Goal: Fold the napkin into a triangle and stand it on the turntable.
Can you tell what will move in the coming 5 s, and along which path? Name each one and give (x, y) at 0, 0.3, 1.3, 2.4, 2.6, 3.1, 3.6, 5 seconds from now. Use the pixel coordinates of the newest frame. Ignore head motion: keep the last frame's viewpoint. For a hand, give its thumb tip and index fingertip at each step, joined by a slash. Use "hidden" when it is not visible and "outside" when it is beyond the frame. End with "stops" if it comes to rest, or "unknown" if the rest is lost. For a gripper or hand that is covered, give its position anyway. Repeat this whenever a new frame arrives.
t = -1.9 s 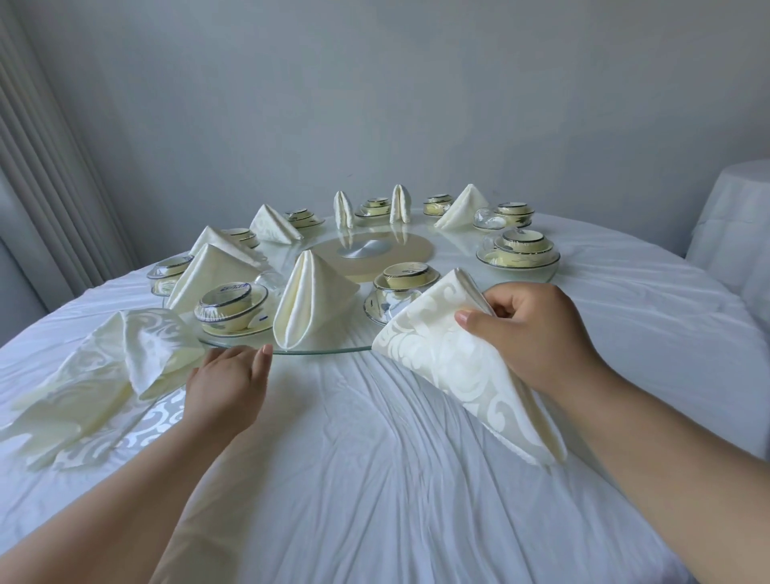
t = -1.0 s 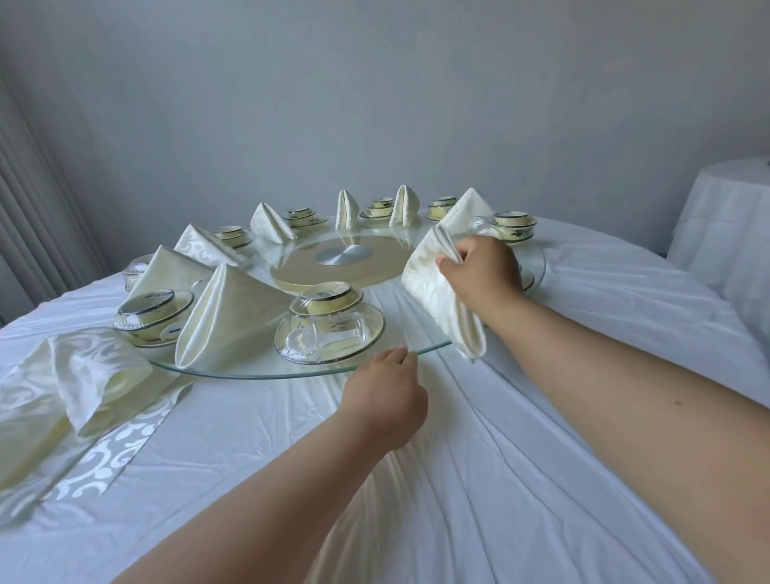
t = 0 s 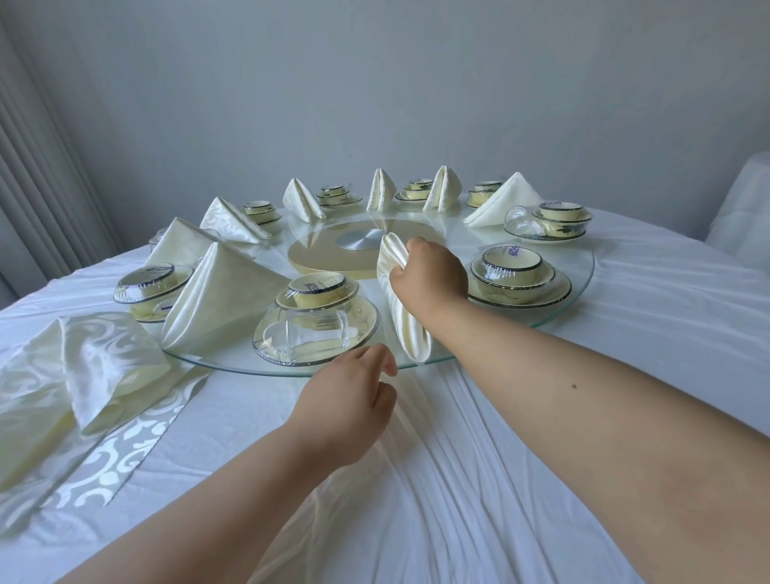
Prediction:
folded cream satin napkin: (402, 301) (402, 302) (410, 286) (414, 285) (413, 286) (415, 290) (416, 301) (416, 301)
cream patterned cloth napkin: (82, 403) (82, 403) (82, 403) (82, 403) (82, 403) (82, 403) (82, 403) (136, 443)
left hand: (378, 384)/(393, 368) (382, 373)/(395, 341) (424, 326)/(418, 322) (416, 293)/(414, 331) (411, 294)/(411, 334) (409, 293)/(410, 334) (141, 388)/(134, 385) (257, 443)/(305, 472)
right hand: (403, 262)/(412, 261) (385, 261)/(416, 254) (439, 280)/(440, 266) (449, 288)/(438, 313) (440, 293)/(439, 325) (449, 283)/(455, 314) (295, 361)/(312, 395) (314, 358)/(243, 414)

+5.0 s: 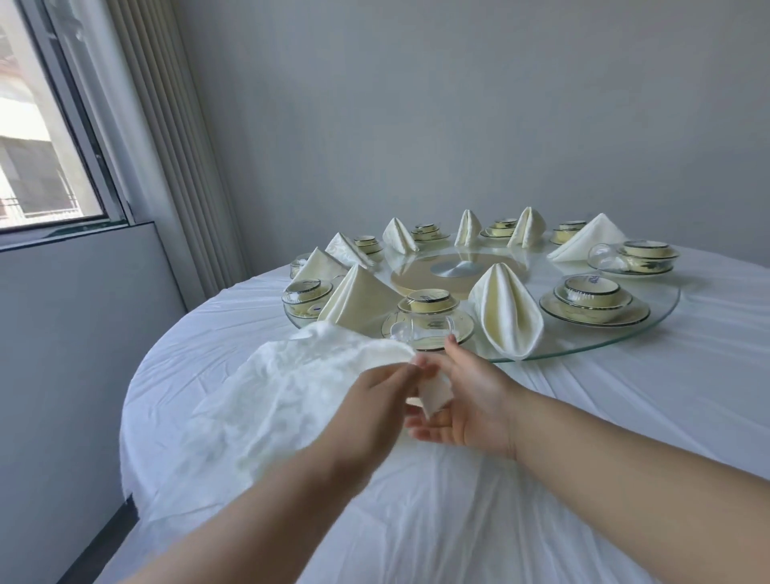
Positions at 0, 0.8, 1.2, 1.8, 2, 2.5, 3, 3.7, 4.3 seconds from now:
cream patterned cloth napkin: (289, 403) (519, 460) (513, 446) (490, 434) (488, 436) (504, 532) (484, 525) (519, 524) (481, 514)
left hand: (428, 359)/(451, 380) (512, 523)/(510, 517) (476, 488)/(481, 498) (462, 407)/(462, 442) (449, 398)/(451, 439) (471, 420)/(483, 479) (448, 449)/(468, 458) (485, 434)/(483, 484) (464, 377)/(500, 404)
right hand: (443, 332)/(399, 362) (674, 376)/(714, 399) outside (530, 414)/(522, 443) (546, 386)/(535, 419) (535, 367)/(547, 402) (491, 394)/(486, 436) (551, 322)/(573, 362) (535, 432)/(491, 466)

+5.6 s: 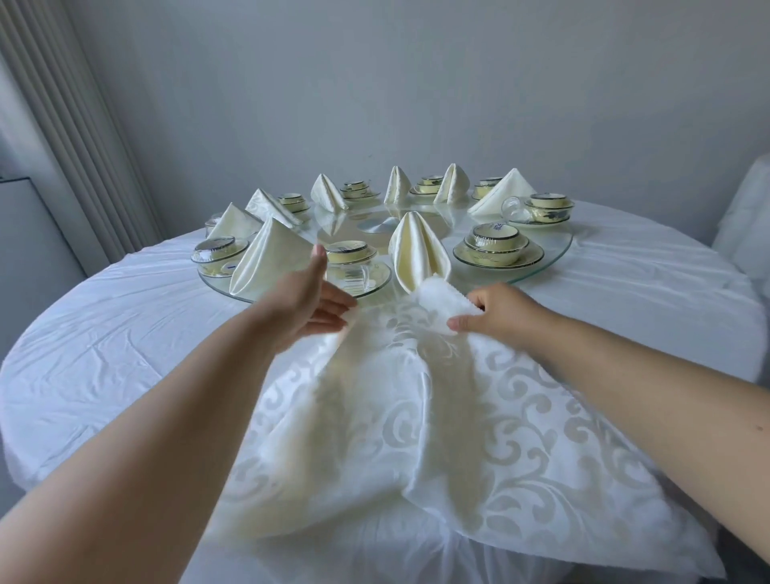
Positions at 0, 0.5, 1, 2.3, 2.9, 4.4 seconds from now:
cream patterned cloth napkin: (421, 434) (437, 393) (418, 394) (418, 400) (411, 394) (401, 372)
left hand: (323, 246)/(358, 306) (352, 339)/(361, 344) (275, 425)/(280, 440) (342, 334)/(337, 336) (341, 309)/(349, 287) (421, 476)/(417, 391)
right hand: (446, 323)/(475, 329) (450, 321)/(473, 299) (550, 446)/(575, 452) (431, 309)/(447, 309) (424, 277)/(439, 289) (447, 426)/(426, 376)

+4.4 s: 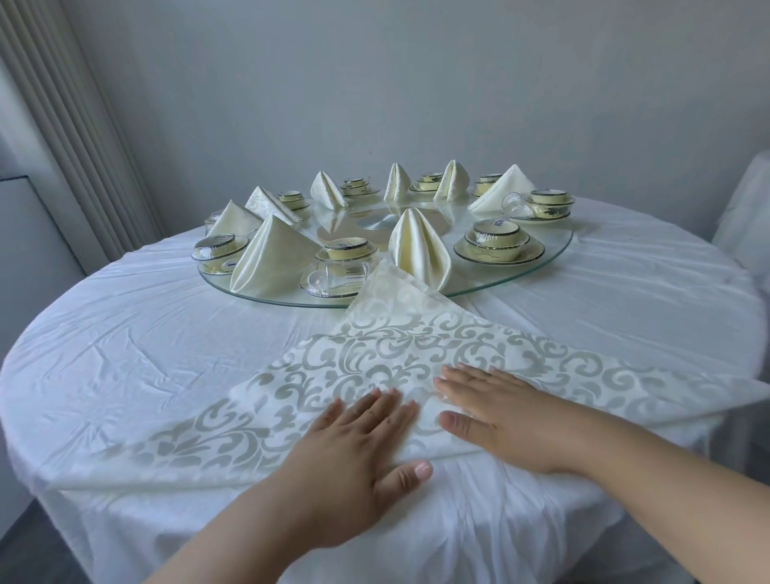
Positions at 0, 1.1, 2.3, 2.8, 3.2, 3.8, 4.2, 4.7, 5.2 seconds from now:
cream patterned cloth napkin: (403, 367) (371, 370) (393, 384) (384, 371) (359, 418) (413, 402) (413, 408) (423, 411) (423, 417)
left hand: (424, 469)/(419, 386) (426, 474)/(420, 384) (257, 449)/(300, 407) (157, 483)/(176, 452) (58, 489)/(68, 464) (314, 347)/(287, 358) (319, 357)/(286, 364) (322, 356)/(290, 339) (338, 394)/(328, 357)
right hand: (449, 420)/(428, 371) (381, 251)/(396, 251) (261, 498)/(279, 436) (293, 419)/(323, 437) (306, 500)/(359, 505) (374, 467)/(372, 417) (375, 473)/(363, 438) (316, 516)/(297, 412) (320, 578)/(299, 460)

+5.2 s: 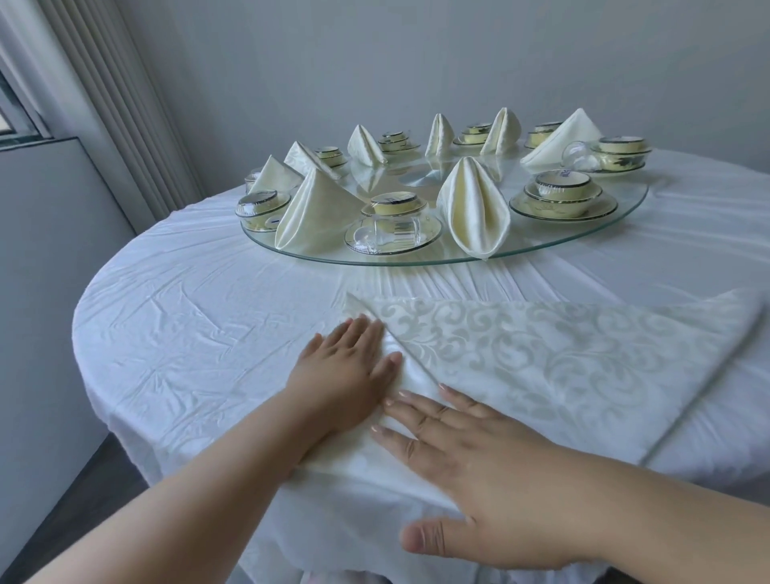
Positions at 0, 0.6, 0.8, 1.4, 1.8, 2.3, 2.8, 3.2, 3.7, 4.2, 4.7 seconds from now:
cream patterned cloth napkin: (487, 379) (481, 395) (490, 385) (519, 379) (524, 362) (537, 364) (518, 382) (477, 375) (471, 373) (475, 384) (464, 381)
left hand: (392, 352)/(379, 315) (387, 326)/(365, 310) (364, 336)/(331, 337) (432, 282)/(397, 255) (707, 429)/(667, 397) (709, 415)/(670, 404) (579, 333)/(528, 371) (476, 377)/(474, 399) (478, 369)/(475, 377) (435, 330)/(435, 315) (426, 308)/(388, 303)
right hand: (393, 532)/(360, 415) (482, 365)/(470, 366) (526, 301)/(536, 281) (616, 322)/(639, 303) (690, 341)/(730, 333) outside/(736, 305) (532, 233)/(512, 274) (477, 293)/(512, 279) (431, 282)/(449, 273) (462, 334)/(440, 307) (442, 305)/(466, 285)

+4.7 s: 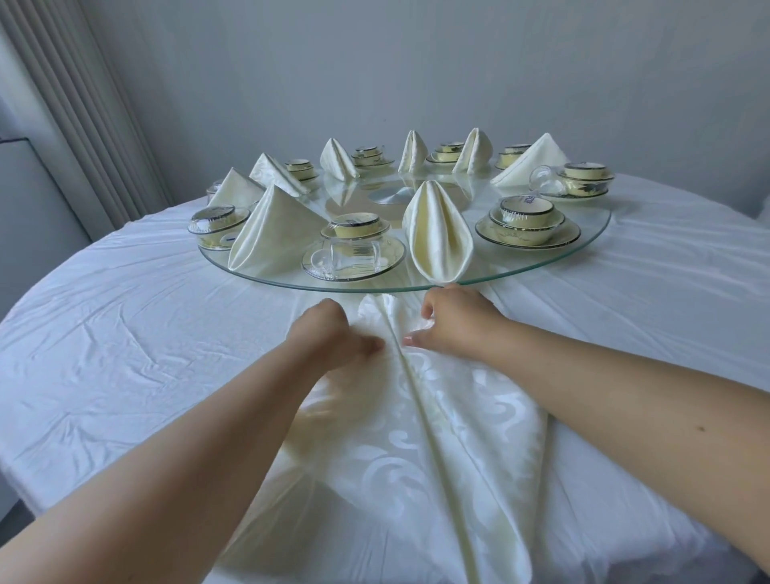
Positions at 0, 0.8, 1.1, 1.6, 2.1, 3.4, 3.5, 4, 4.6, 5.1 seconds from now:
cream patterned cloth napkin: (421, 421) (421, 261) (431, 94) (448, 454) (411, 438) (422, 424) (430, 421) (435, 414) (473, 423) (498, 449)
left hand: (383, 341)/(343, 336) (403, 167)/(377, 161) (400, 72)/(325, 76) (452, 533)/(398, 510) (385, 414)/(369, 415) (414, 408)/(411, 357) (434, 447)/(424, 371) (436, 467)/(422, 376) (442, 434)/(444, 379) (499, 502)/(492, 407)
right hand: (400, 338)/(426, 316) (419, 172)/(440, 160) (452, 92)/(507, 87) (498, 526)/(500, 500) (415, 405)/(434, 392) (406, 362)/(424, 349) (406, 364)/(422, 348) (334, 357)/(352, 352) (396, 321)/(434, 336) (524, 333)/(545, 341)

